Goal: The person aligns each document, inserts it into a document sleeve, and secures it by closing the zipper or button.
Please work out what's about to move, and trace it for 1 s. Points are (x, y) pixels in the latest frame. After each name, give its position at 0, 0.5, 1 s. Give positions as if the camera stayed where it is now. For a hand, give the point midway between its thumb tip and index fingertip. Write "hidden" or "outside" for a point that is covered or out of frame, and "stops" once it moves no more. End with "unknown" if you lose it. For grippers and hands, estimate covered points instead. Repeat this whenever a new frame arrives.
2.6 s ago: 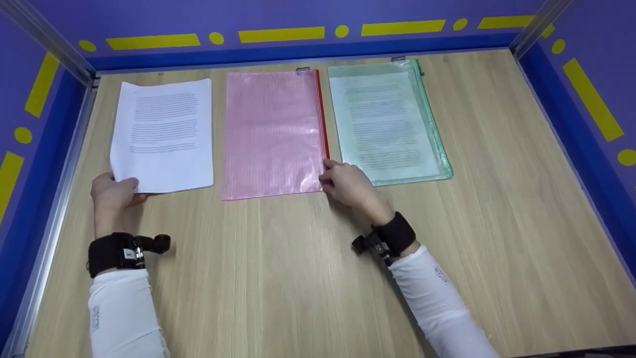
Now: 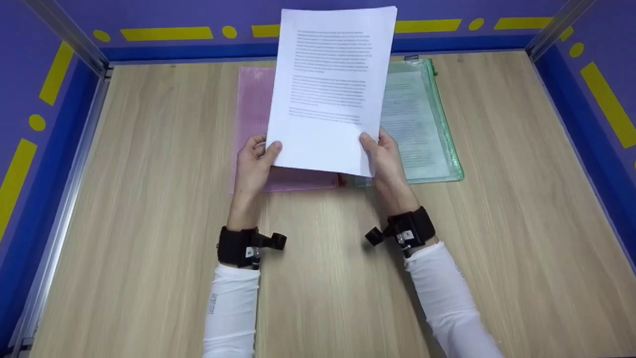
white printed paper stack: (329, 89) (319, 102) (326, 114)
left hand: (280, 145) (287, 151) (296, 155)

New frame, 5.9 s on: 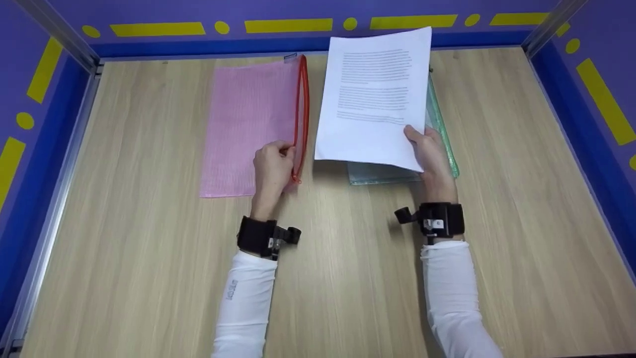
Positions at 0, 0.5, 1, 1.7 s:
white printed paper stack: (374, 99) (368, 100) (362, 100) (363, 119)

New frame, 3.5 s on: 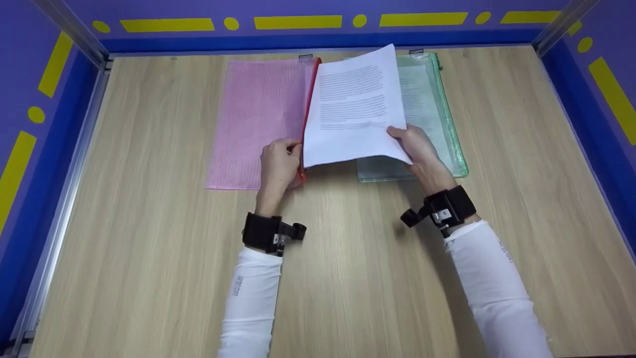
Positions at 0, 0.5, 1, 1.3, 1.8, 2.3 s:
white printed paper stack: (355, 108) (353, 110) (354, 109) (355, 108) (349, 111) (337, 114)
right hand: (390, 130) (388, 133) (391, 130) (394, 129) (386, 129) (368, 133)

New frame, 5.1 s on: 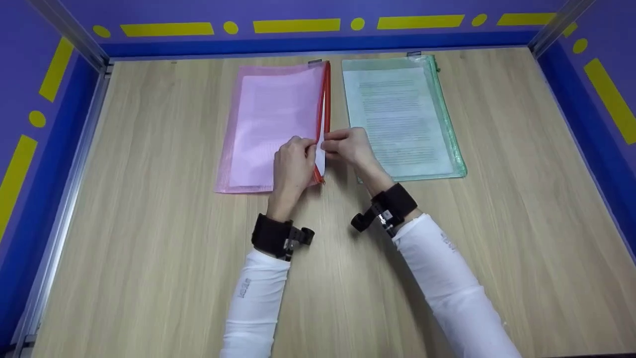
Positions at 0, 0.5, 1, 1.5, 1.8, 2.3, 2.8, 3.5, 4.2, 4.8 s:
left hand: (318, 148) (318, 147) (319, 148) (323, 154) (324, 168) (324, 183) (325, 184) (314, 168) (314, 155) (320, 158)
right hand: (325, 146) (320, 146) (350, 141) (359, 142) (360, 142) (359, 142) (357, 144) (357, 144) (349, 147) (330, 156)

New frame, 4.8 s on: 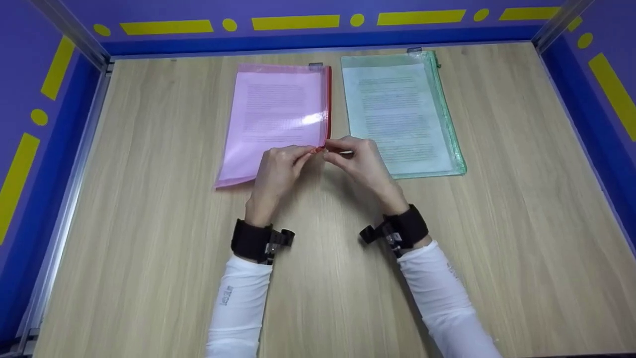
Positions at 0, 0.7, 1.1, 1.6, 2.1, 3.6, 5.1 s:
white printed paper stack: (276, 123) (277, 124) (277, 124) (278, 125) (278, 125) (325, 112) (324, 110)
pink document sleeve with red zipper: (277, 123) (278, 124) (278, 124) (278, 125) (279, 125) (326, 112) (326, 110)
left hand: (317, 156) (321, 159) (318, 157) (314, 155) (314, 155) (286, 143) (262, 139)
right hand: (328, 154) (327, 158) (328, 154) (328, 149) (330, 147) (373, 126) (418, 122)

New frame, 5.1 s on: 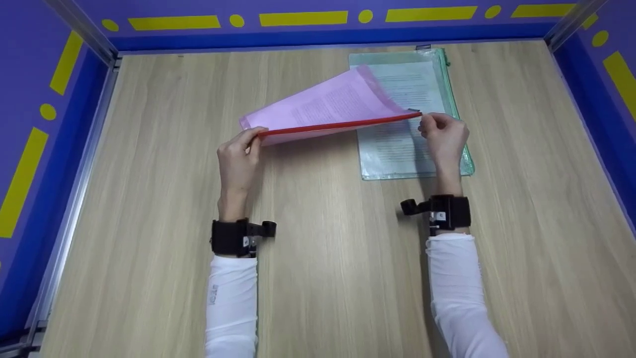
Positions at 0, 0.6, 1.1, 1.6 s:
white printed paper stack: (331, 107) (332, 108) (340, 114) (346, 114)
pink document sleeve with red zipper: (333, 107) (334, 108) (341, 114) (347, 114)
left hand: (268, 137) (280, 136) (328, 158) (350, 176)
right hand: (426, 121) (401, 121) (369, 126) (372, 140)

